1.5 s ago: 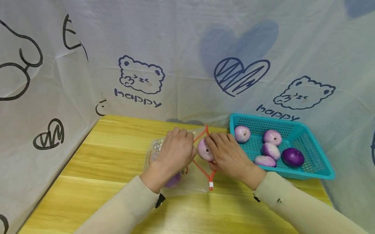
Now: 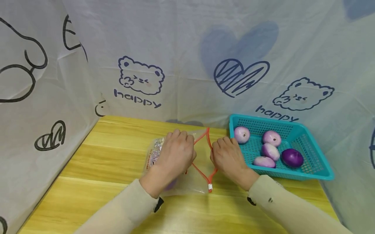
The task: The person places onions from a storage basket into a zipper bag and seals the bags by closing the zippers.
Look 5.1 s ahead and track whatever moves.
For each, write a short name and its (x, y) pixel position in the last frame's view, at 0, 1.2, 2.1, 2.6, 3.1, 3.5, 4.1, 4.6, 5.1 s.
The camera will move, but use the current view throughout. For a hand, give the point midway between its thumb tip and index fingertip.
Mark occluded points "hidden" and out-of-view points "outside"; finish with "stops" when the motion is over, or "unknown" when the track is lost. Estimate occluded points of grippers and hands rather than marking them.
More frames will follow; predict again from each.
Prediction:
white and purple onion: (270, 152) (270, 152) (270, 152) (270, 152) (267, 150) (267, 144) (263, 138) (258, 133) (250, 129)
right hand: (213, 147) (246, 137) (272, 146) (269, 146) (266, 144) (262, 143) (261, 138) (255, 134) (247, 131)

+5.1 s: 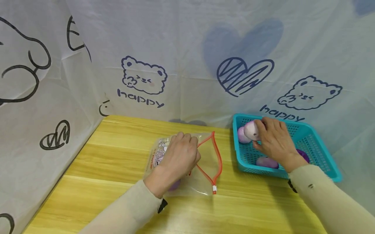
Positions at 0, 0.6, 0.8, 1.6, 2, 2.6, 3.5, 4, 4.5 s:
white and purple onion: (253, 130) (234, 135) (224, 140) (208, 157) (191, 169) stops
left hand: (191, 148) (189, 145) (188, 144) (188, 143) (187, 143) (185, 142) (193, 143) stops
right hand: (251, 131) (232, 135) (222, 139) (206, 154) (205, 154) (214, 154) (222, 151) (222, 149) (242, 143)

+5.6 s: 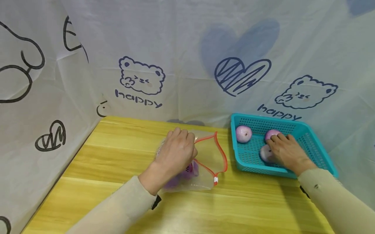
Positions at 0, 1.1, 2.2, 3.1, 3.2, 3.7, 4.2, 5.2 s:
white and purple onion: (268, 153) (273, 152) (265, 134) (250, 127) (248, 126) (237, 128) (215, 143) (196, 149)
right hand: (263, 147) (270, 147) (263, 136) (249, 129) (248, 128) (237, 129) (217, 142) (209, 146)

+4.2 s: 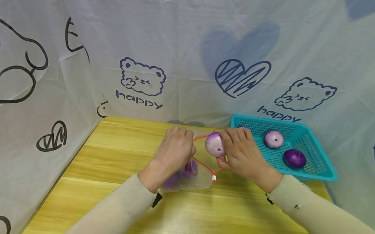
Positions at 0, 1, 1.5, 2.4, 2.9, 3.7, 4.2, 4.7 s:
white and purple onion: (216, 144) (197, 151) stops
right hand: (217, 143) (209, 147) (216, 144) (240, 140) (262, 140) (288, 153) stops

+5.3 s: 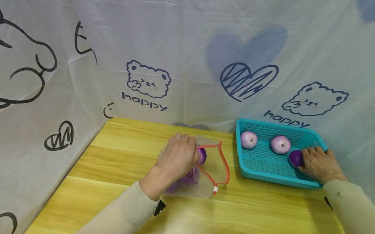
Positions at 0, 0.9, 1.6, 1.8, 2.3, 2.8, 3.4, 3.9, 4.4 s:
dark purple onion: (297, 159) (296, 157) (294, 158) (294, 155) (294, 149) (285, 145) (275, 142) (272, 140) (264, 137)
right hand: (294, 159) (292, 158) (290, 158) (290, 156) (290, 148) (281, 144) (271, 141) (268, 139) (261, 138)

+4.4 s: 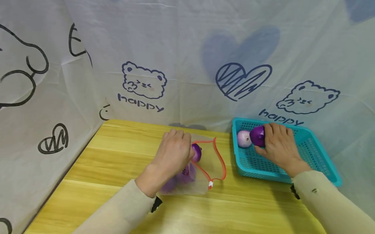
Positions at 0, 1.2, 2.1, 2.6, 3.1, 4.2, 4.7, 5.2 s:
dark purple onion: (259, 136) (208, 157) (204, 170) stops
right hand: (256, 136) (207, 155) (206, 159) (217, 155) (222, 151) (247, 133) (242, 136) (242, 134)

